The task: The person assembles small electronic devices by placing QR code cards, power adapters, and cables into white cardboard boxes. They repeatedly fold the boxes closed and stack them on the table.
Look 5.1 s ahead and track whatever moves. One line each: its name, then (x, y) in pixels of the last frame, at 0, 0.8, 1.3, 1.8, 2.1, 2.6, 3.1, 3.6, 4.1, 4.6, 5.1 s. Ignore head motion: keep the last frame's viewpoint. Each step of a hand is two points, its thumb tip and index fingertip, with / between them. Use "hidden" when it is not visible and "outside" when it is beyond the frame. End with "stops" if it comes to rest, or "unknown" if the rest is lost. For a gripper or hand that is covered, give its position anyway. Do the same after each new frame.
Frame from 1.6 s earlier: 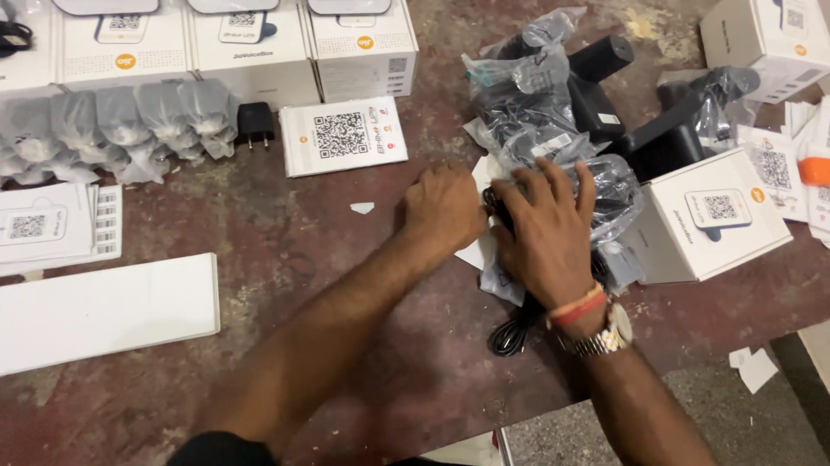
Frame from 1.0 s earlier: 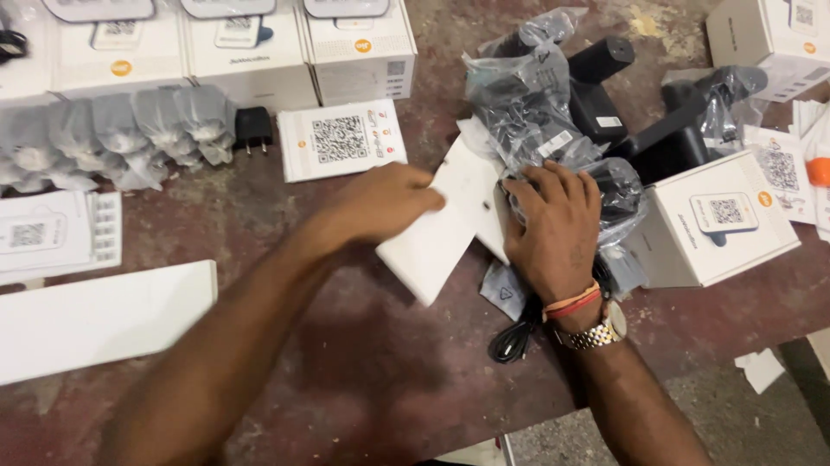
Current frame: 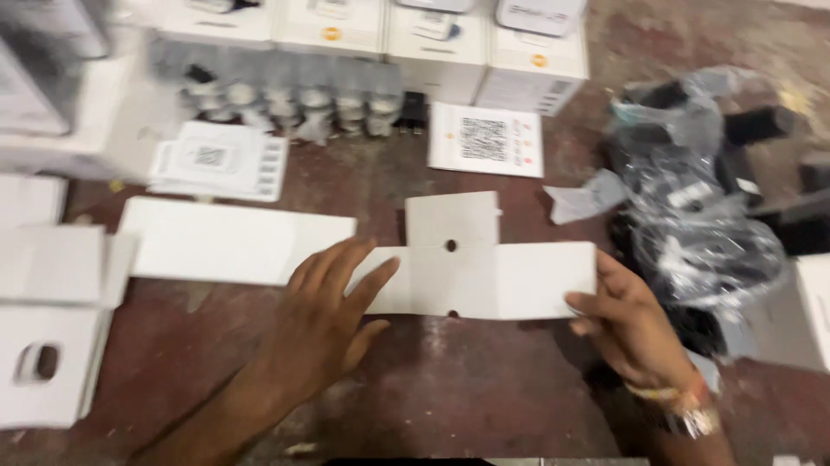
white die-cut cardboard insert: (454, 272) outside outside outside outside outside outside outside outside (38, 243) (38, 243)
small translucent plastic pouch: (584, 198) (584, 198) (584, 198) (584, 198) (584, 198) (584, 198) (584, 198) (584, 198) (584, 198) (584, 198) (617, 197)
left hand: (379, 331)/(391, 265) outside outside outside outside outside outside outside outside (467, 297)/(477, 270) (602, 213)/(603, 185)
right hand: (571, 296)/(562, 257) (287, 350)/(283, 309) (61, 275)/(78, 210) (76, 313)/(50, 182) (86, 314)/(45, 201) (76, 297)/(19, 200) (68, 310)/(15, 223) (72, 300)/(40, 245) (68, 311)/(34, 246) (484, 263)/(484, 243) (663, 266)/(681, 247)

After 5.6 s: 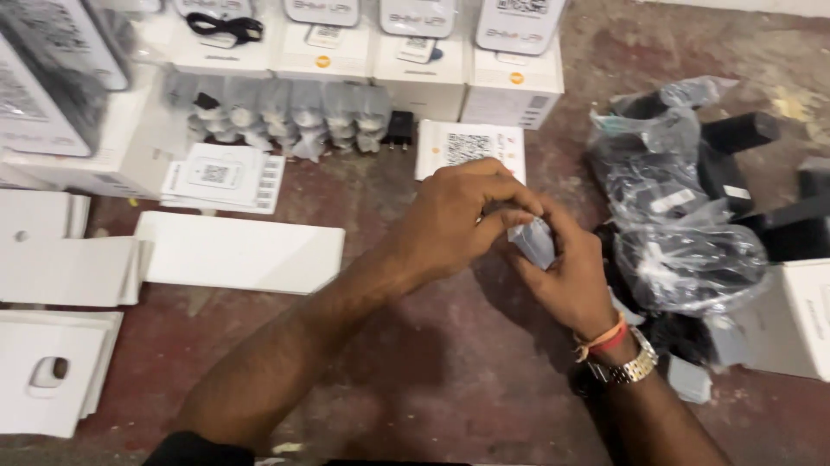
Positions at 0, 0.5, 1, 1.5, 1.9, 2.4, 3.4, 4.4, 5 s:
small translucent plastic pouch: (533, 241) (505, 222) (490, 248) (511, 217) (417, 147) (406, 129) (392, 117) (394, 129) (394, 129)
plastic-wrapped QR soundbox: (648, 168) (648, 168) (648, 168) (648, 168) (648, 168) (648, 168) (648, 168) (670, 167) (565, 173)
left hand: (520, 218)/(528, 206) (481, 219)/(492, 201) (501, 231)/(517, 205) (496, 238)/(501, 200) (410, 148)/(385, 125) (402, 146)/(394, 121) (401, 145)/(404, 133) (623, 140)/(660, 112) (568, 158)/(572, 129)
right hand: (504, 255)/(522, 190) (519, 220)/(480, 221) (502, 249)/(490, 254) (553, 207)/(504, 234) (418, 176)/(428, 139) (415, 151)/(420, 123) (435, 156)/(443, 125) (676, 217)/(710, 191) (576, 185)/(586, 150)

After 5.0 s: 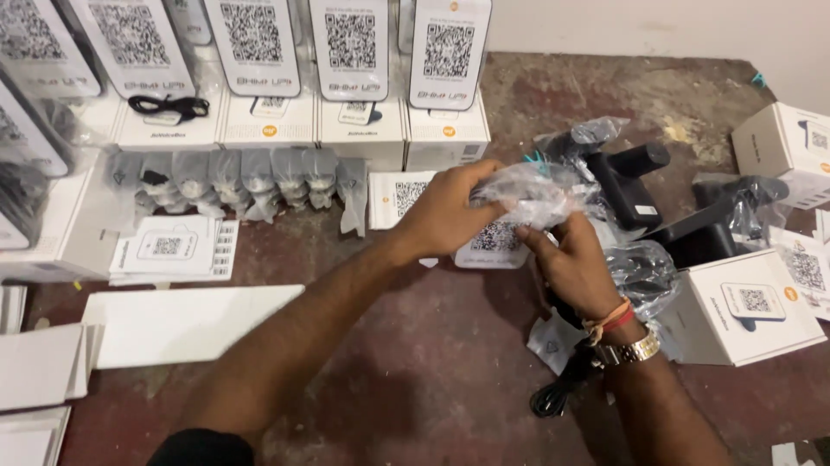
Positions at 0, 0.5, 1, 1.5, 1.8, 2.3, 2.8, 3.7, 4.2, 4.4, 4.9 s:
plastic-wrapped QR soundbox: (508, 217) (566, 120) (542, 51) (525, 22) outside (497, 3) stops
plastic-wrapped QR soundbox: (577, 142) (577, 142) (577, 142) (577, 142) (577, 142) (577, 142) (570, 152) (502, 92) (507, 66) (502, 58) (496, 72)
left hand: (508, 207)/(508, 181) (568, 91)/(564, 61) outside outside (510, 19)/outside (562, 108)/(572, 82) (521, 155)/(527, 141) (533, 157)/(518, 95) (533, 165)/(510, 101) (534, 167)/(512, 102) (521, 164)/(518, 113)
right hand: (519, 229)/(523, 197) (557, 135)/(565, 121) (540, 46)/(557, 32) (501, 48)/(527, 41) (501, 41)/(518, 41) (560, 110)/(558, 94) (584, 138)/(580, 109) (523, 58)/(518, 48) (513, 118)/(522, 101) (502, 105)/(522, 97) (530, 131)/(539, 114)

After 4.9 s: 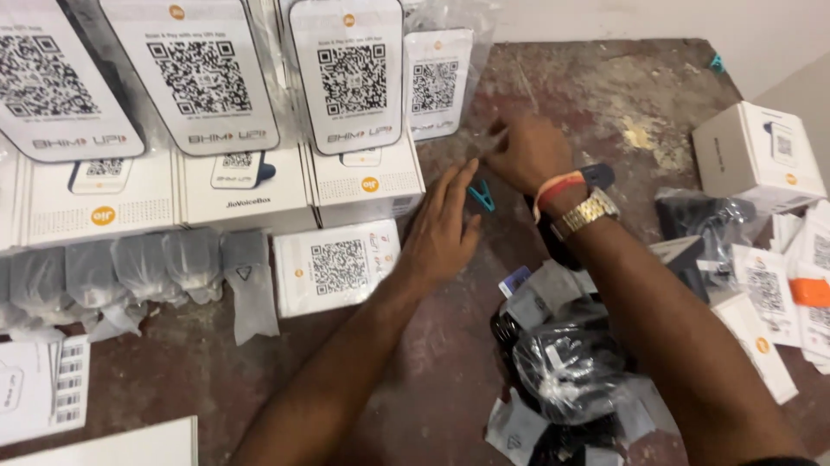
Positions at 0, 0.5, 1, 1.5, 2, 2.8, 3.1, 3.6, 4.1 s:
teal plastic clothes peg: (481, 197) (489, 205) (245, 428) outside outside hidden hidden hidden hidden
black soundbox with QR face: (590, 184) (590, 184) (590, 184) (590, 184) (590, 184) (590, 184) (590, 184) (570, 202) (488, 149)
left hand: (478, 217)/(472, 159) (489, 238)/(494, 203) outside outside outside outside outside/(394, 426) (485, 308)/(488, 286) (461, 249)/(458, 225)
right hand: (487, 160)/(498, 136) (499, 227)/(517, 166) outside/(227, 426) outside/(202, 442) outside/(248, 434) outside/(275, 465) (555, 373)/(575, 331) (556, 265)/(630, 175) (500, 170)/(515, 148)

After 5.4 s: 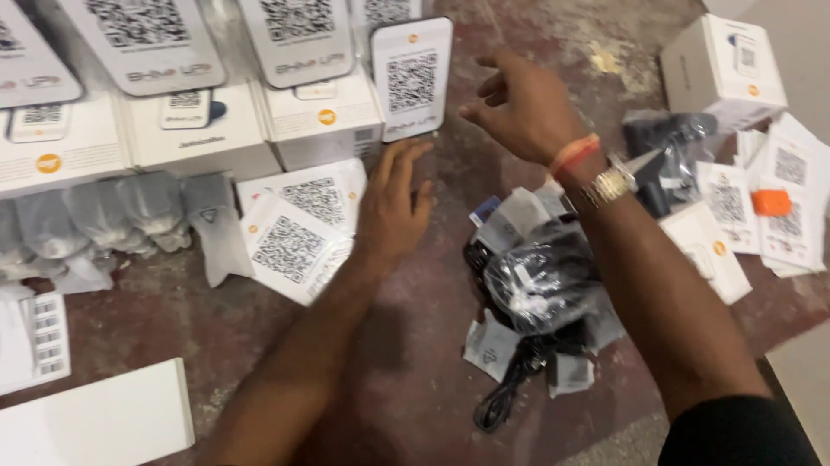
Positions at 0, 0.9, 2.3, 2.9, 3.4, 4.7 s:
plastic-wrapped QR soundbox: (542, 281) (582, 302) (504, 73) (475, 1) outside outside
black soundbox with QR face: (652, 181) (652, 181) (652, 181) (652, 181) (652, 181) (498, 166)
left hand: (428, 187)/(425, 146) (522, 310)/(569, 304) (504, 178)/(495, 124) (503, 119)/(482, 58) (553, 171)/(551, 118) (519, 126)/(528, 102)
right hand: (467, 112)/(483, 61) (610, 272)/(617, 246) (510, 76)/(513, 54) (476, 40)/(486, 7) (562, 121)/(573, 81) (492, 195)/(519, 131)

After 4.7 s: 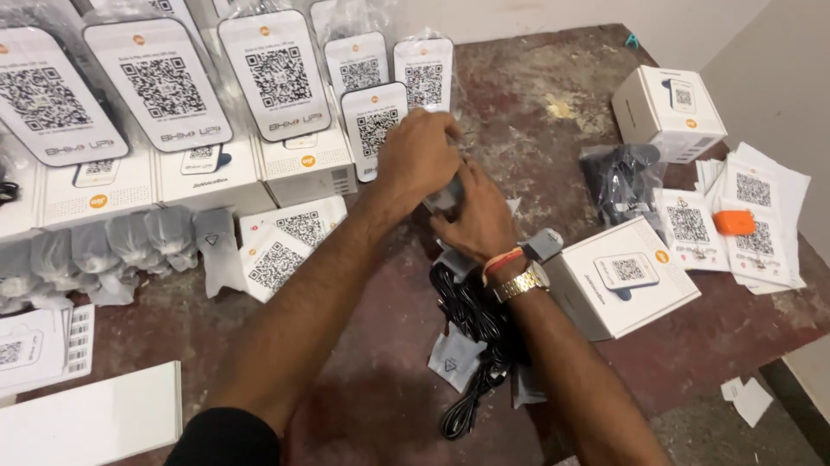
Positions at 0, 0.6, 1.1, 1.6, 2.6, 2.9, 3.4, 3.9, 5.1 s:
black soundbox with QR face: (445, 192) (462, 146) (447, 112) (430, 105) stops
plastic-wrapped QR soundbox: (622, 181) (622, 181) (622, 181) (622, 181) (614, 156) (615, 163) (603, 138) (507, 181) (457, 152)
left hand: (449, 155)/(456, 136) (431, 199)/(420, 158) (441, 195)/(428, 153) (448, 195)/(427, 152) (450, 187)/(451, 167) (445, 189)/(450, 173) (443, 193)/(451, 180) (462, 198)/(451, 147) (434, 170)/(398, 132)
right hand: (434, 213)/(450, 159) (480, 156)/(484, 130) (458, 142)/(472, 124) (453, 141)/(454, 116) (581, 170)/(664, 131) (584, 197)/(672, 145) (607, 174)/(655, 89) (533, 163)/(502, 93) (460, 182)/(477, 152)

